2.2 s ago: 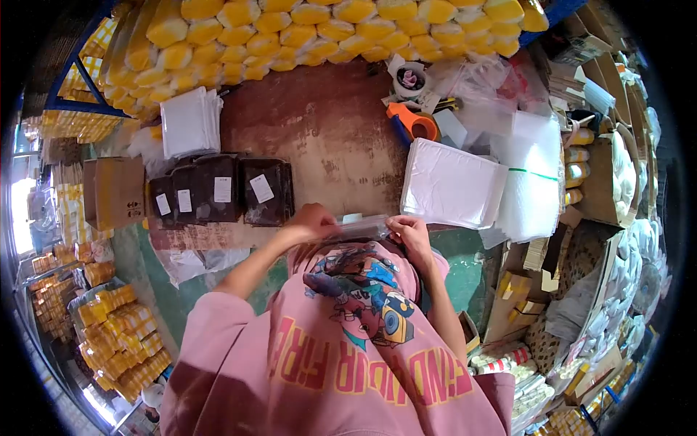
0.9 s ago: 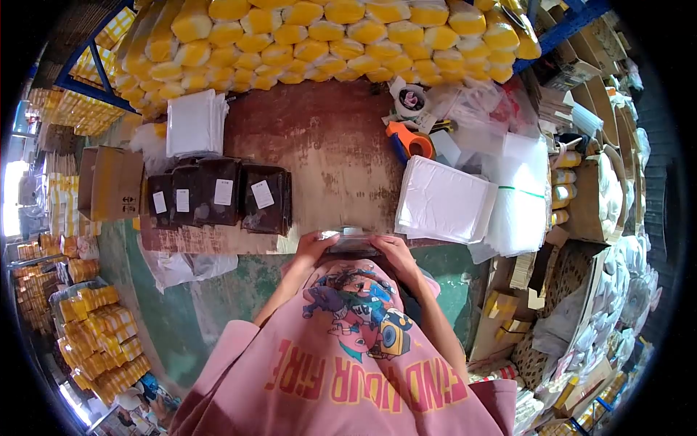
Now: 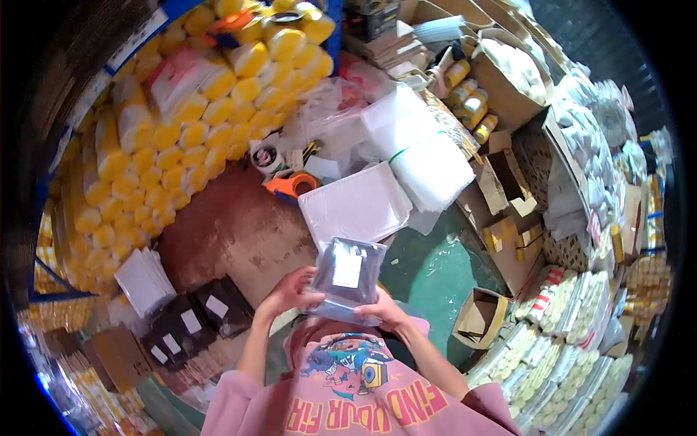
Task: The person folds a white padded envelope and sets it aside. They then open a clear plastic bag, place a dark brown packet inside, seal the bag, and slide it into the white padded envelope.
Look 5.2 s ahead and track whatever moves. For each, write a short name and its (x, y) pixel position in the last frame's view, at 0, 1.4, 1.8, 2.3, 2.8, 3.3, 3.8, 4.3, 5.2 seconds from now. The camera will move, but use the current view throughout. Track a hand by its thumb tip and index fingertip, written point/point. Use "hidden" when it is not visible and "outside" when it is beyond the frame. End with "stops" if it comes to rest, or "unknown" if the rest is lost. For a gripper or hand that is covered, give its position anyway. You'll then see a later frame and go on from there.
dark brown packet in clear bag: (347, 277) (406, 233) (362, 239) (356, 242) (355, 230) (342, 221) (342, 190) (331, 199) (204, 195)
white padded envelope: (355, 206) (300, 266) (294, 310) (295, 308) (269, 304) (296, 300) (318, 283) (339, 295) (303, 282)
left hand: (321, 295)/(321, 275) (347, 283)/(352, 274) (337, 313)/(337, 304) (355, 300)/(356, 296) (331, 279)/(299, 244) (293, 268)/(297, 259) (292, 274)/(290, 242) (321, 280)/(315, 246) (245, 274)/(229, 235)
right hand: (357, 313)/(353, 283) (394, 273)/(404, 247) (356, 274)/(361, 251) (350, 269)/(356, 253) (355, 271)/(351, 248) (348, 271)/(351, 241) (354, 252)/(360, 203) (355, 275)/(350, 206) (334, 282)/(325, 263)

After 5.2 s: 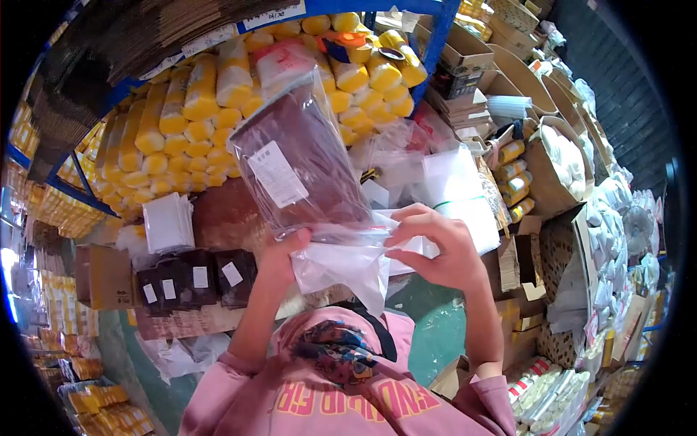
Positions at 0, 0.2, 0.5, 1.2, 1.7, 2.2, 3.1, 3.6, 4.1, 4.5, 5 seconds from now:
dark brown packet in clear bag: (300, 163) (293, 169) (291, 170) (295, 172) (309, 188) (309, 204) (304, 211) (313, 241) hidden hidden hidden
white padded envelope: (346, 265) (341, 267) (333, 264) (321, 268) (333, 268) (324, 264) (307, 255) (304, 223) (297, 257) (302, 276) (299, 265)
left hand: (308, 237)/(301, 204) (303, 242)/(294, 205) (298, 242)/(283, 194) (296, 247)/(253, 191) (294, 274)/(233, 194) (301, 279)/(236, 187) (288, 216)/(245, 173) (276, 193)/(253, 175) (276, 243)/(268, 235) (282, 261)/(280, 257) (271, 248)/(275, 248)
right hand: (392, 256)/(399, 233) (395, 244)/(408, 232) (392, 245)/(395, 170) (341, 256)/(332, 226) (351, 269)/(341, 257) (354, 274)/(341, 263) (335, 230)/(325, 192) (351, 205)/(345, 202) (324, 250)/(323, 244) (316, 259)/(316, 261) (323, 235)/(319, 242)

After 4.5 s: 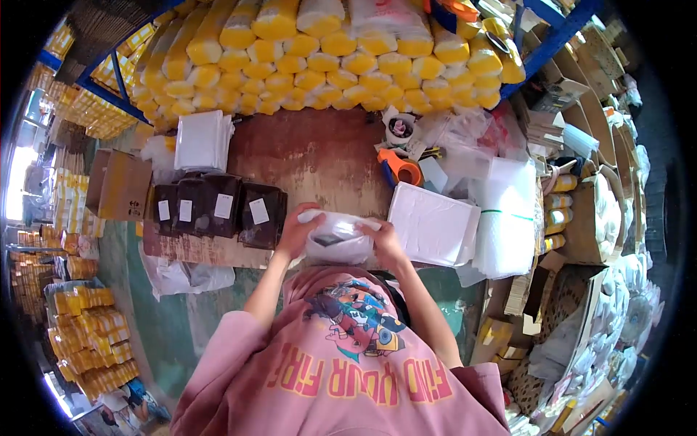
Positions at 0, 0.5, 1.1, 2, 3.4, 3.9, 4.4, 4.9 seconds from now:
white padded envelope: (339, 239) (339, 226) (350, 226) (340, 221) (329, 213) stops
white adhesive liner strip: hidden hidden hidden hidden (332, 255) (322, 256) (324, 257) (185, 237)
left hand: (323, 217)/(321, 211) (314, 199)/(318, 200) (337, 234)/(322, 223) (328, 242)/(317, 239) (312, 246)/(306, 245) (360, 253)/(357, 256) (346, 258)/(347, 263) (235, 368)/(235, 369)
right hand: (360, 225)/(358, 226) (373, 202)/(367, 207) (370, 215)/(378, 212) (366, 215)/(372, 214) (363, 250)/(359, 253) (367, 252)/(358, 254) (364, 253)/(360, 255) (374, 265)/(368, 265)

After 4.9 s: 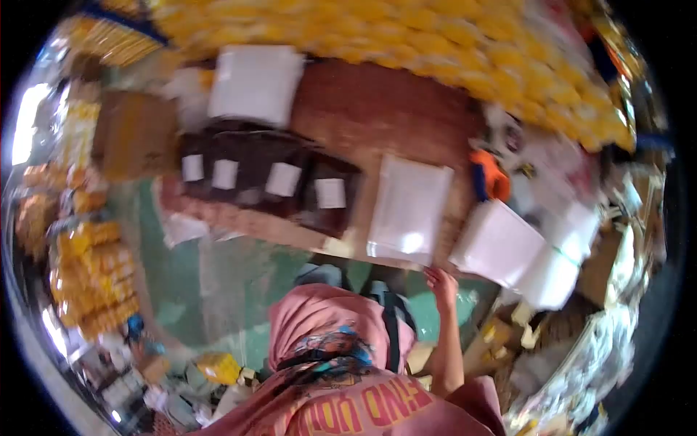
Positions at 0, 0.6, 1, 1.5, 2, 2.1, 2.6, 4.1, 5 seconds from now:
white padded envelope: (409, 210) (409, 210) (409, 210) (409, 210) (409, 210) (409, 210) (412, 212) (394, 231) (397, 227)
white adhesive liner strip: (225, 221) (72, 176) (108, 135) hidden hidden hidden hidden hidden hidden
left hand: (261, 346)/(260, 346) (91, 181)/(89, 178) (101, 146)/(101, 139) (92, 130)/(87, 122) (352, 231)/(348, 218) (377, 241)/(366, 229) (385, 237)/(372, 237) (363, 262)/(364, 260) (357, 261)/(357, 259)
right hand: (440, 271)/(432, 269) (423, 314)/(420, 313) (413, 347)/(410, 347) (408, 342)/(404, 340) (430, 301)/(431, 299) (434, 275)/(438, 274) (422, 241)/(424, 234) (409, 281)/(408, 276) (415, 275)/(414, 273)

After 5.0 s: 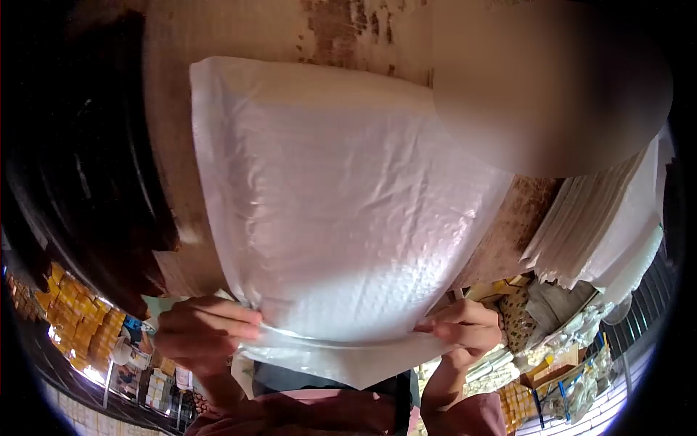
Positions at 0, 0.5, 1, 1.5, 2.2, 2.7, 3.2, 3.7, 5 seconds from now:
white padded envelope: (348, 213) (344, 198) (356, 205) (358, 207) (341, 232) (333, 210) (360, 246) (385, 269) hidden
left hand: (234, 350)/(233, 342) (224, 324)/(209, 310) (236, 291)/(229, 289) (249, 283)/(248, 283) (240, 288)/(230, 278) (328, 375)/(312, 314) (351, 363)/(239, 306) (319, 350)/(301, 299) unknown
right hand: (431, 351)/(426, 333) (440, 331)/(450, 311) (434, 291)/(454, 266) (456, 338)/(484, 324) (329, 309)/(450, 282) (374, 327)/(453, 282) (383, 346)/(460, 290) (415, 354)/(404, 300) unknown

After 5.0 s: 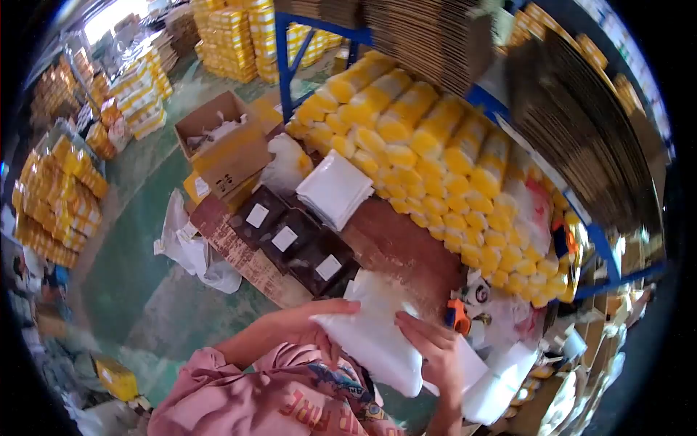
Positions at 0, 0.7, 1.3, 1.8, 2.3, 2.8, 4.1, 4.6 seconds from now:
white padded envelope: (376, 330) (378, 240) (367, 228) stops
clear zip plastic bag: hidden hidden hidden hidden hidden hidden (472, 321) (392, 360)
left hand: (349, 307)/(363, 327) (272, 275)/(278, 279) (278, 282)/(277, 285) (351, 304)/(350, 302) (320, 337)/(314, 338) (257, 360)/(255, 360) (448, 323)/(445, 324) (388, 346)/(383, 342)
right hand: (412, 346)/(407, 321) (388, 236)/(385, 241) (380, 235)/(380, 238) (349, 424)/(344, 422) (460, 384)/(460, 383) (504, 344)/(506, 345) (452, 366)/(490, 351) (407, 359)/(404, 356)

